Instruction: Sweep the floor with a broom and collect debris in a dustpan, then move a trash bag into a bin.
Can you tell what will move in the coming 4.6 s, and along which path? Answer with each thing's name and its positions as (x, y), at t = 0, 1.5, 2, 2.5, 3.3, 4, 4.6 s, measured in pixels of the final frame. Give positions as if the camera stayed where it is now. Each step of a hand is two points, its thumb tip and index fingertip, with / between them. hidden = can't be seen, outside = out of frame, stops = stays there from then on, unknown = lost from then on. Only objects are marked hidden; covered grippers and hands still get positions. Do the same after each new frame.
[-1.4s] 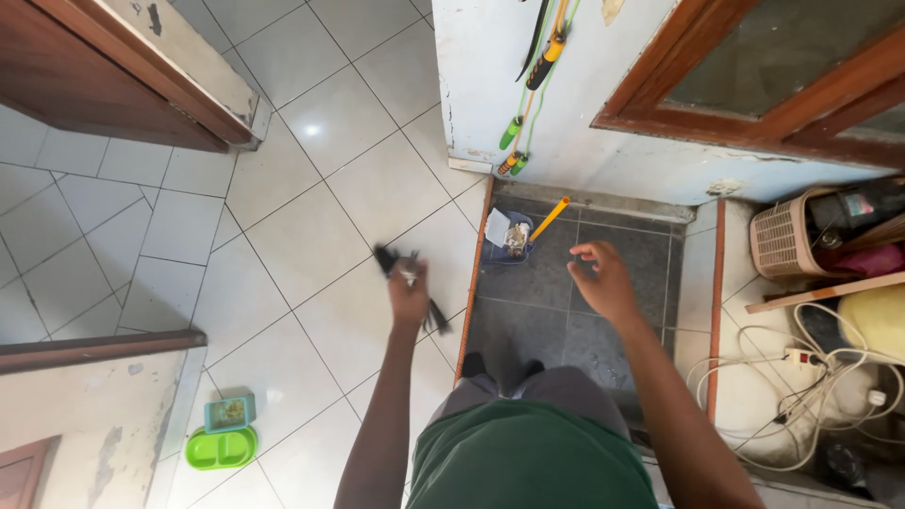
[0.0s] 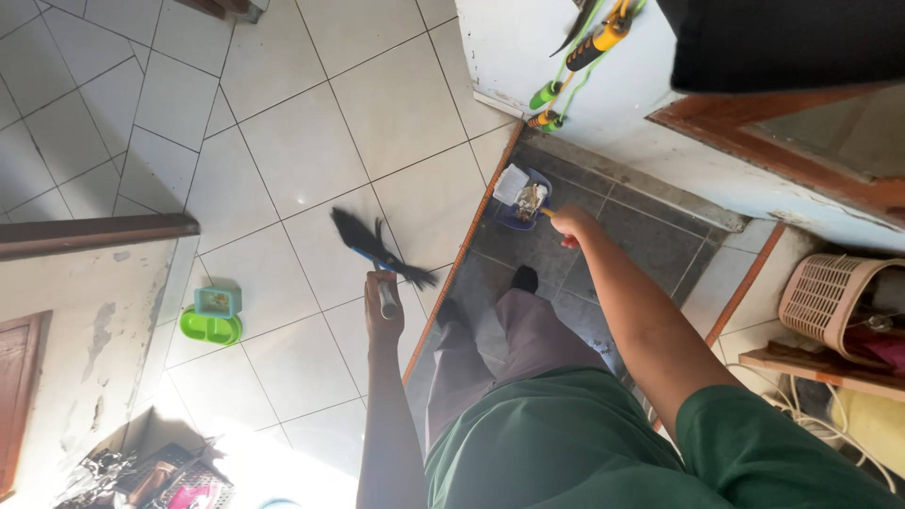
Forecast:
broom with blue head and black bristles: (382, 269) (391, 306) (378, 317) (333, 328) (266, 339) (579, 463) outside
blue dustpan with yellow handle: (529, 205) (541, 230) (555, 248) (539, 271) (531, 281) stops
white plastic tray: (511, 184) (522, 195) (555, 218) (554, 240) (543, 235) stops
left hand: (393, 277)/(388, 279) (414, 279)/(406, 276) (425, 296)/(418, 290) (354, 309)/(353, 302) (151, 346)/(178, 374) (315, 276)/(339, 289) (638, 352)/(617, 346)
right hand: (559, 220)/(560, 231) (627, 334)/(634, 343) (574, 298)/(573, 302) (571, 268)/(575, 285) (395, 269)/(395, 271) (576, 348)/(556, 392) outside

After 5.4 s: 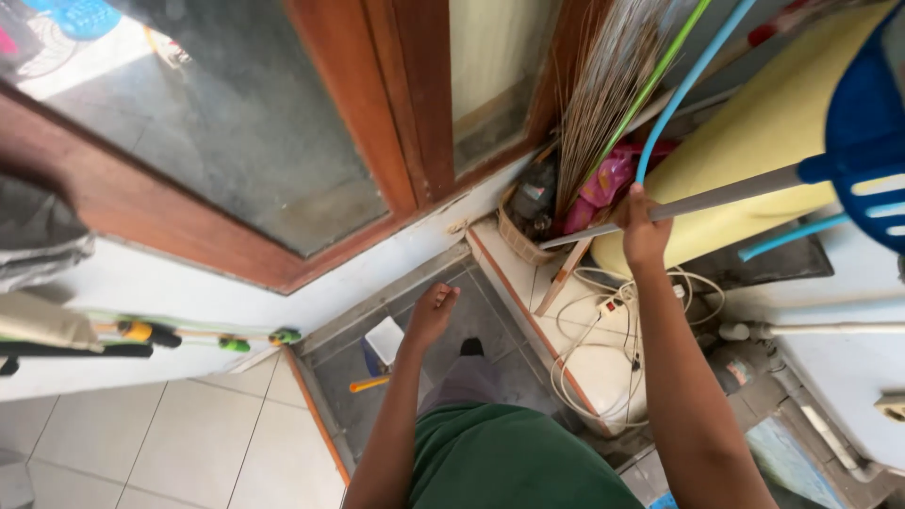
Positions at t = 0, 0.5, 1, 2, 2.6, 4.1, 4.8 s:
broom with blue head and black bristles: (721, 195) (603, 163) (579, 175) (591, 138) (615, 151) stops
blue dustpan with yellow handle: (382, 363) (382, 363) (382, 363) (382, 363) (382, 363) (330, 314) (284, 348)
white plastic tray: (385, 338) (385, 338) (385, 338) (385, 338) (385, 338) (334, 290) (271, 337)
left hand: (456, 288)/(453, 295) (422, 252)/(418, 260) (391, 240)/(394, 245) (385, 252)/(385, 258) (310, 321)/(309, 322) (259, 457)/(263, 461) (266, 478)/(270, 481)
right hand: (640, 184)/(638, 224) (537, 131)/(548, 164) (522, 158)/(528, 181) (545, 150)/(556, 148) (462, 221)/(465, 214) (342, 293)/(342, 297) (363, 342)/(365, 341)

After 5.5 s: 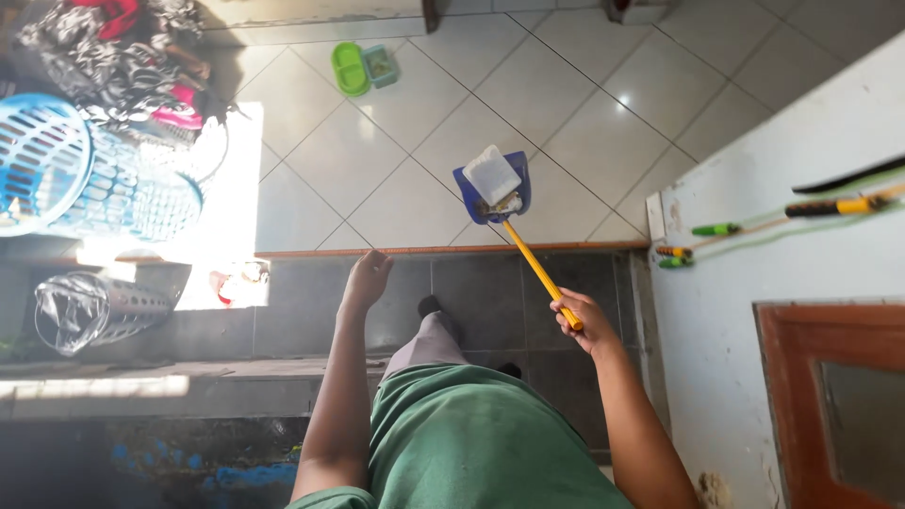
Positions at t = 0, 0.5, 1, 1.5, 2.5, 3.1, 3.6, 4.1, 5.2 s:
blue dustpan with yellow handle: (496, 202) (286, 170) (169, 158) (125, 193) outside outside outside outside outside
white plastic tray: (491, 174) (286, 142) (161, 145) (112, 196) outside outside outside outside outside
black perforated waste bin: (102, 310) (102, 310) (102, 310) (102, 310) (102, 310) (102, 310) (105, 304) (112, 301) (10, 325)
black trash bag: (71, 311) (71, 311) (71, 311) (71, 311) (71, 311) (71, 311) (75, 306) (85, 303) outside
left hand: (391, 258)/(385, 261) (252, 263)/(253, 268) (193, 291)/(199, 296) (194, 306)/(204, 315) (129, 351)/(145, 357) (100, 344)/(112, 349) (114, 328)/(117, 346) (125, 336)/(128, 339) (55, 351)/(52, 355)
right hand: (556, 301)/(553, 298) (407, 237)/(408, 240) (315, 195)/(314, 197) (272, 161)/(270, 170) (84, 199)/(84, 209) (62, 250)/(62, 254) (54, 240)/(66, 239) (77, 244)/(92, 242) (42, 200)/(49, 206)

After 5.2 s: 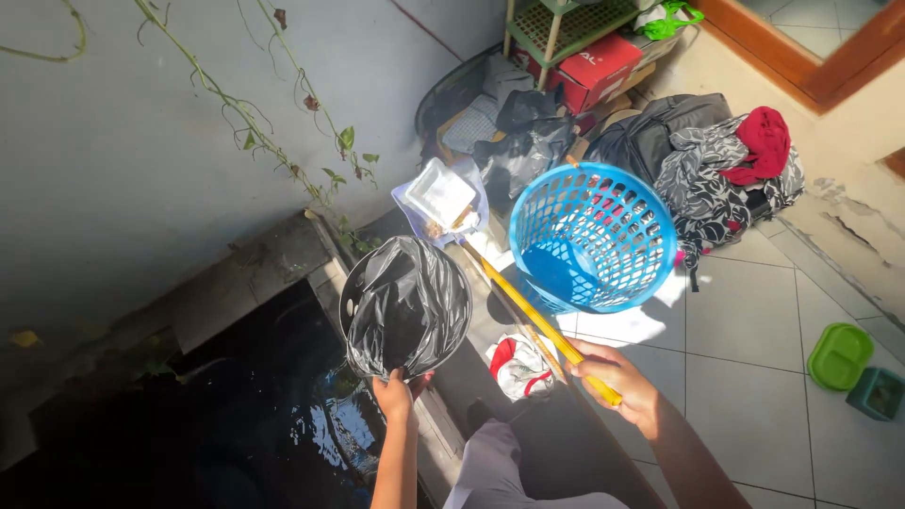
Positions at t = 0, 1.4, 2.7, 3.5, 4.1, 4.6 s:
blue dustpan with yellow handle: (447, 219) outside outside outside outside outside
white plastic tray: (440, 192) outside outside outside outside outside
black perforated waste bin: (406, 308) outside outside outside outside outside
black trash bag: (406, 308) outside outside outside outside outside
left hand: (399, 370)/(392, 360) outside/(785, 479) outside outside outside outside
right hand: (578, 370)/(559, 342) outside outside outside outside outside

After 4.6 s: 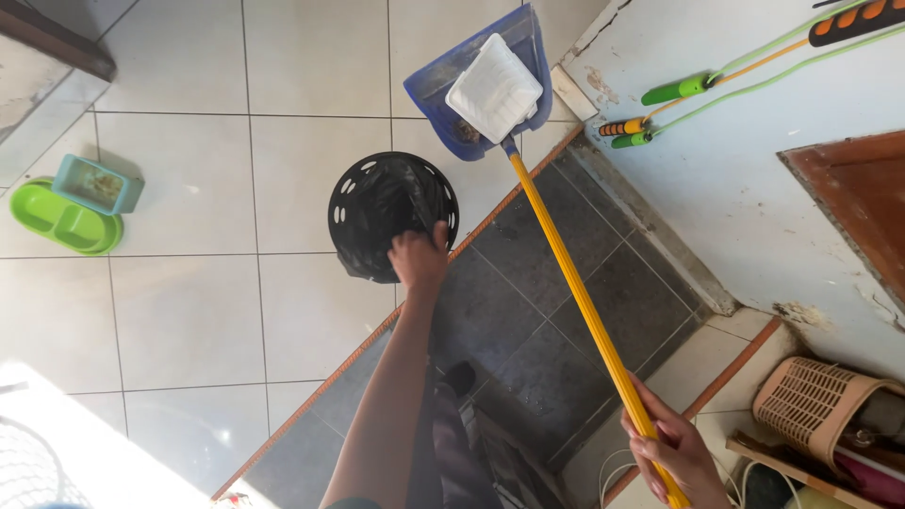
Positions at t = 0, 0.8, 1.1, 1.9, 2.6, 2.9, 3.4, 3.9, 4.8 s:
blue dustpan with yellow handle: (491, 106) (415, 146) (407, 139) (412, 131) (381, 146) (386, 152) (416, 158) (433, 189) (385, 207)
white plastic tray: (493, 88) (414, 112) (402, 101) (412, 102) (388, 114) (396, 132) (424, 141) (437, 184) (401, 237)
black trash bag: (389, 219) (411, 229) (411, 229) (411, 229) (398, 231) (399, 233) (387, 242) (370, 250) (384, 266)
left hand: (453, 233)/(429, 245) (494, 240)/(492, 239) (487, 226)/(495, 233) (491, 230)/(491, 242) (362, 261)/(349, 252) (381, 265)/(372, 263) (354, 251)/(358, 256) (331, 235)/(339, 236) (365, 250)/(347, 236)
right hand: (636, 443)/(627, 377) (610, 434)/(588, 369) (598, 414)/(571, 363) (507, 253)/(497, 270) (515, 282)/(507, 287) (519, 299)/(510, 303) (544, 316)/(536, 322) (569, 340)/(569, 351) (518, 346)/(531, 321)

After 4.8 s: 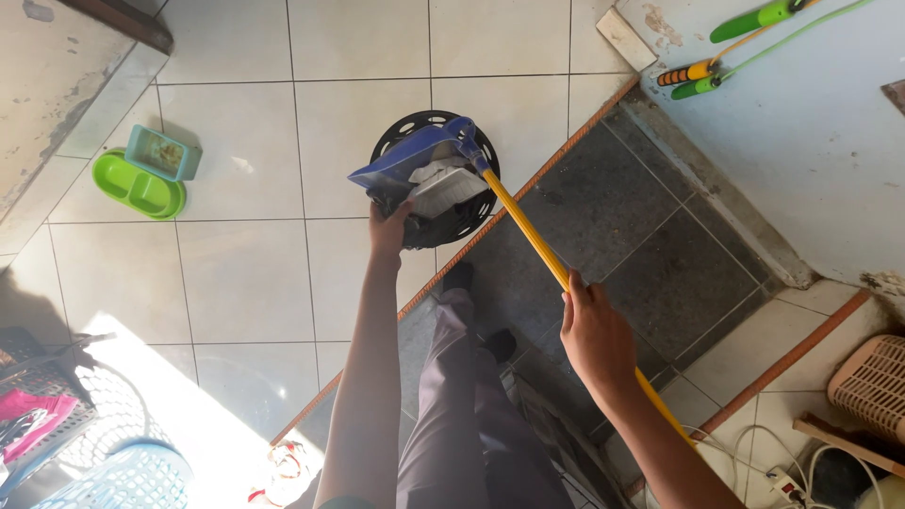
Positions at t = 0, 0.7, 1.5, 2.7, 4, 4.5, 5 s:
blue dustpan with yellow handle: (431, 153) (425, 169) (420, 176) (556, 96) (572, 223) (561, 214) (561, 214)
white plastic tray: (445, 188) (446, 199) (446, 199) (446, 199) (446, 199) (449, 207) (457, 225)
black trash bag: (428, 219) (422, 220) (428, 227) (430, 186) (429, 159) (428, 170) (424, 160)
left hand: (410, 201)/(392, 189) (425, 227)/(414, 227) (443, 249)/(439, 247) (429, 244)/(419, 229) (410, 217)/(410, 204) (413, 226)/(413, 229) (398, 212)/(400, 230)
right hand: (564, 296)/(579, 272) (543, 329)/(551, 303) (559, 331)/(562, 303) (637, 308)/(653, 284) (595, 249)/(596, 248) (482, 156)/(479, 150) (450, 177)/(461, 158)

